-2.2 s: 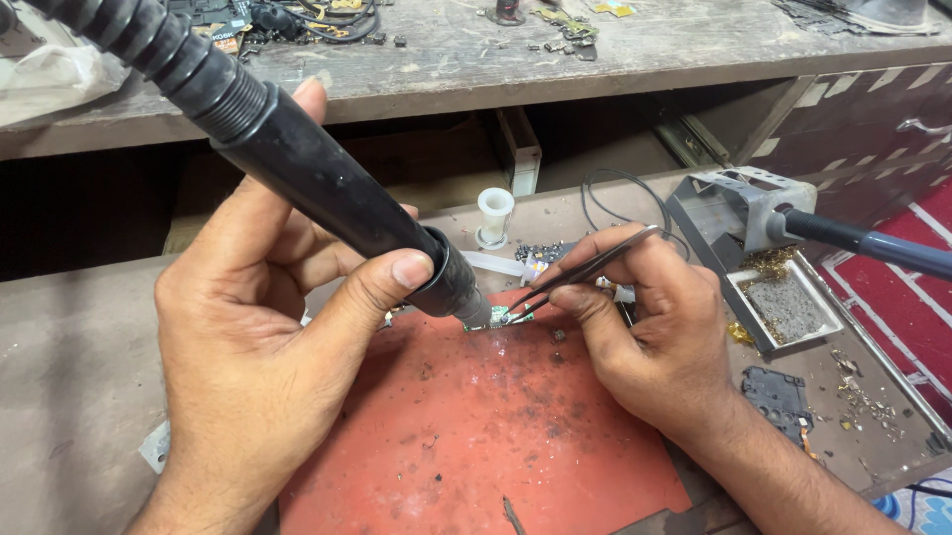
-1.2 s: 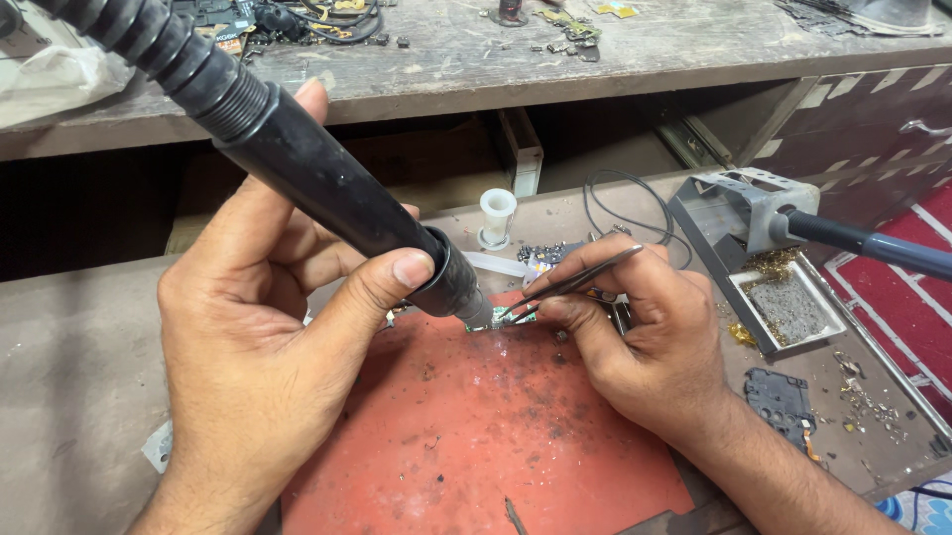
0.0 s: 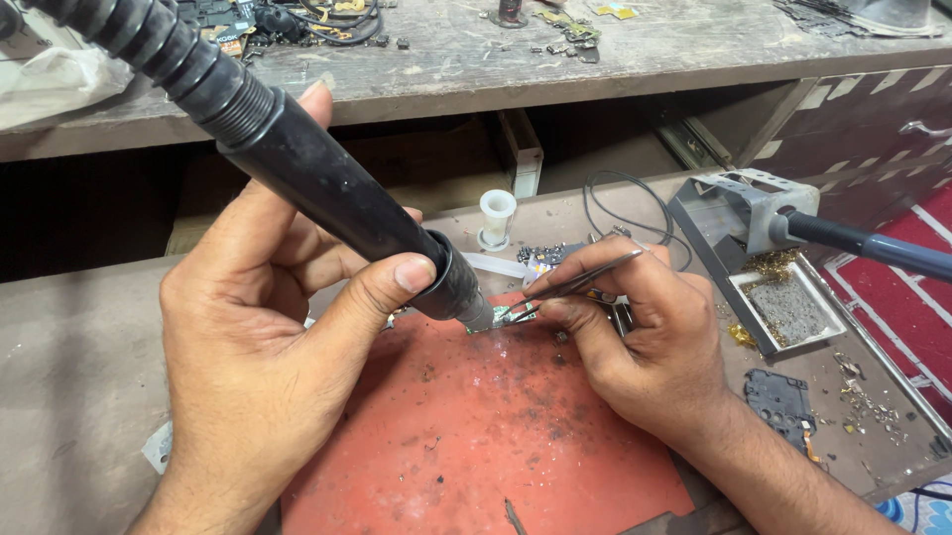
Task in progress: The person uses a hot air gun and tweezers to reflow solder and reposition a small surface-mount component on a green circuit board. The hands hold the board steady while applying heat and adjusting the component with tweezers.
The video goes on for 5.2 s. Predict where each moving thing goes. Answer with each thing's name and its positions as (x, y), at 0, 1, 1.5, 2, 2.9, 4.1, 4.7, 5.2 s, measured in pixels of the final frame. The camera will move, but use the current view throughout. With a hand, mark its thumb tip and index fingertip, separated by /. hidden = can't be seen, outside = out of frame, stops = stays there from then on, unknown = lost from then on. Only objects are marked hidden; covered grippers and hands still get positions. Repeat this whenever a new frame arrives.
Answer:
right hand: (554, 291)/(559, 281) (551, 294)/(553, 284) (549, 292)/(554, 282) (551, 281)/(559, 261) (551, 281)/(553, 262) (553, 289)/(560, 267) (554, 291)/(558, 288) (562, 293)/(557, 286)

